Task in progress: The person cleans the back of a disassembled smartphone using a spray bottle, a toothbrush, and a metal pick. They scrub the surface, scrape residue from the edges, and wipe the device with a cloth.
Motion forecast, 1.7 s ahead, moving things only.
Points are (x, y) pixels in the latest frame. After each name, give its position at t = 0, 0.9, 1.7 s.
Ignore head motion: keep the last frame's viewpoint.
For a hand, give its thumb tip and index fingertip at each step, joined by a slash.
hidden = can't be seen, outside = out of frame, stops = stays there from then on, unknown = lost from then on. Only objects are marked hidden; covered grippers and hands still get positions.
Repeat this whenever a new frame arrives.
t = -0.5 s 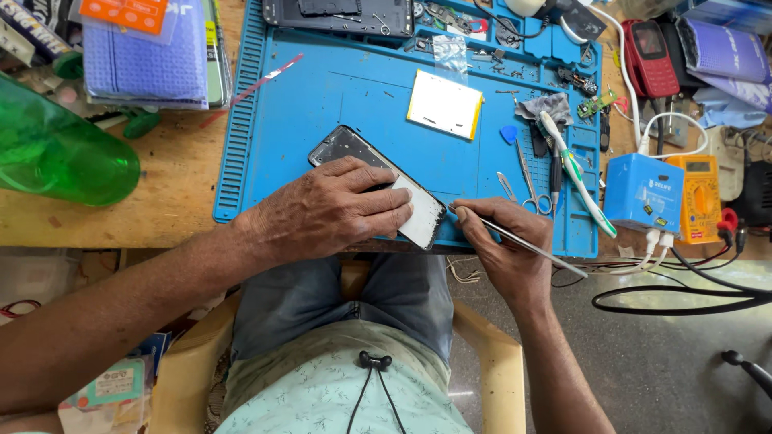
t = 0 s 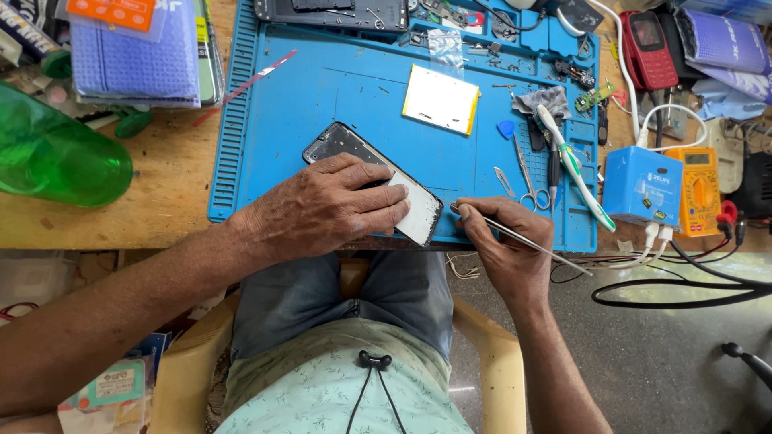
thin metal pick: (521, 239) (512, 238) (498, 230)
right hand: (464, 214)/(462, 204) (455, 207)/(452, 198) (443, 202)/(442, 192)

